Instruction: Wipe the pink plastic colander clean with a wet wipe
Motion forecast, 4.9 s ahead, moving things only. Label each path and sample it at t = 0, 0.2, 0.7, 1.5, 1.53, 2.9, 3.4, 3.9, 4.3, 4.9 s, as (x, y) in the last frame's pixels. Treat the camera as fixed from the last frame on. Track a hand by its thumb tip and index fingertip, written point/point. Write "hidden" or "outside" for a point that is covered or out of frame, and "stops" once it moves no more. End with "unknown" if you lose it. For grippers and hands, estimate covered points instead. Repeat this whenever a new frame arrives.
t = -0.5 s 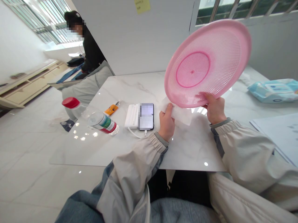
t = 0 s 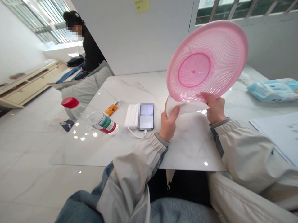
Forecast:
pink plastic colander: (205, 63) (201, 66) (190, 76) (198, 72) (197, 73) (193, 75) (195, 72) (185, 74) (180, 68) (189, 74)
white wet wipe: (183, 107) (180, 101) (175, 102) (181, 96) (181, 96) (175, 99) (175, 92) (172, 104) (172, 102) (176, 106)
left hand: (179, 105)/(179, 102) (182, 106)/(177, 97) (183, 113)/(174, 97) (186, 106)/(176, 99) (187, 106)/(177, 99) (171, 104)/(162, 104) (179, 103)/(172, 99) (170, 102)/(169, 100) (167, 100)/(166, 96) (172, 104)/(167, 99)
right hand: (202, 94)/(203, 95) (201, 93)/(202, 95) (198, 95)/(198, 96) (201, 96)/(201, 96) (201, 96)/(201, 96) (200, 98)/(198, 96) (199, 96)/(200, 93) (193, 96)/(191, 94) (180, 114)/(175, 118) (184, 106)/(183, 110)

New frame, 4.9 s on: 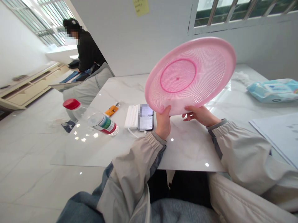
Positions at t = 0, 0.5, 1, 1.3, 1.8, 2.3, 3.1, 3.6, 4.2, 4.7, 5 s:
pink plastic colander: (188, 76) (175, 71) (187, 75) (190, 77) (192, 79) (192, 78) (185, 77) (189, 77) (194, 78) (193, 87) (195, 81)
white wet wipe: (175, 107) (172, 104) (180, 105) (188, 103) (192, 104) (191, 104) (185, 105) (187, 106) (188, 102) (189, 103) (191, 101)
left hand: (171, 105)/(167, 100) (170, 104)/(166, 97) (175, 106)/(171, 100) (177, 108)/(174, 101) (184, 113)/(185, 108) (185, 109)/(187, 110) (177, 110)/(180, 107) (175, 111)/(178, 107) (166, 100)/(159, 98) (158, 99)/(160, 101) (161, 99)/(164, 104)
right hand: (183, 107)/(183, 110) (180, 108)/(175, 108) (189, 103)/(188, 98) (194, 101)/(196, 92) (195, 100)/(198, 94) (193, 101)/(195, 94) (187, 102)/(188, 101) (186, 109)/(199, 115) (187, 102)/(184, 104) (188, 102)/(185, 101) (187, 104)/(182, 107)

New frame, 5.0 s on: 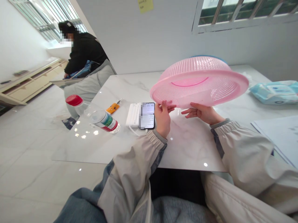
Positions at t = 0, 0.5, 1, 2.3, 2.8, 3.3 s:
pink plastic colander: (198, 81) (204, 71) (210, 60) (223, 58) (213, 63) (204, 79)
left hand: (164, 98)/(166, 102) (176, 102)/(175, 105) (192, 111)/(188, 111) (186, 109)/(187, 111) (179, 101)/(178, 108) (168, 98)/(166, 107)
right hand: (189, 104)/(184, 107) (189, 105)/(183, 110) (190, 105)/(191, 112) (189, 103)/(182, 105) stops

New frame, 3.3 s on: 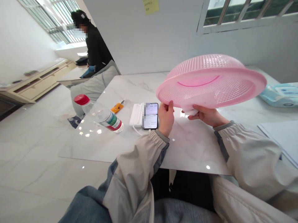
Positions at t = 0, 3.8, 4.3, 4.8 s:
pink plastic colander: (209, 80) (223, 67) stops
white wet wipe: (192, 104) (198, 102) stops
right hand: (191, 105)/(186, 104) (196, 100)/(192, 99) stops

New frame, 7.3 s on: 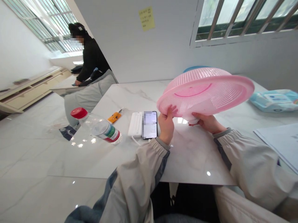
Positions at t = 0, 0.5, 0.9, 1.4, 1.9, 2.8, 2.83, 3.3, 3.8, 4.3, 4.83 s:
pink plastic colander: (203, 92) (204, 83) (207, 83) (201, 82) (205, 79) (219, 70) (217, 71) (208, 76) (220, 71) (208, 78) (210, 77)
white wet wipe: (192, 116) (191, 119) (191, 120) (191, 122) (195, 123) (201, 118) (201, 118) (199, 119) (198, 117) stops
right hand: (191, 113)/(191, 112) (190, 116)/(188, 115) (192, 116)/(188, 119) (191, 118)/(186, 121) (193, 118)/(190, 123) (201, 112)/(194, 116) (201, 112)/(193, 116) (198, 113)/(193, 119) (198, 112)/(194, 118) (196, 110)/(189, 113) (198, 109)/(192, 112)

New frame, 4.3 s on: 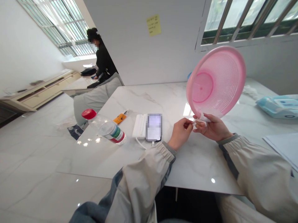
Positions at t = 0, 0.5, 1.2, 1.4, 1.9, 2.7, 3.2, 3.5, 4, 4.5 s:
pink plastic colander: (214, 82) (216, 81) (217, 83) (209, 85) (214, 83) (216, 84) (203, 87) (205, 89) (202, 95) (202, 96)
white wet wipe: (200, 120) (202, 120) (206, 119) (204, 120) (205, 115) (209, 113) (201, 116) (207, 113) (217, 111) (222, 108)
left hand: (192, 124)/(193, 125) (191, 128)/(193, 129) (195, 127)/(196, 122) (195, 128)/(199, 125) (192, 124)/(193, 128) (186, 114)/(177, 106) (180, 109)/(181, 114) (185, 113)/(184, 118) (189, 117)/(188, 116) (186, 118)/(186, 114)
right hand: (201, 114)/(194, 117) (203, 113)/(197, 116) (204, 112)/(198, 115) (202, 113)/(197, 118) (206, 111)/(195, 113) (200, 113)/(194, 115) (197, 117)/(193, 118) (201, 113)/(202, 109) (207, 113)/(211, 102) (210, 109)/(216, 105)

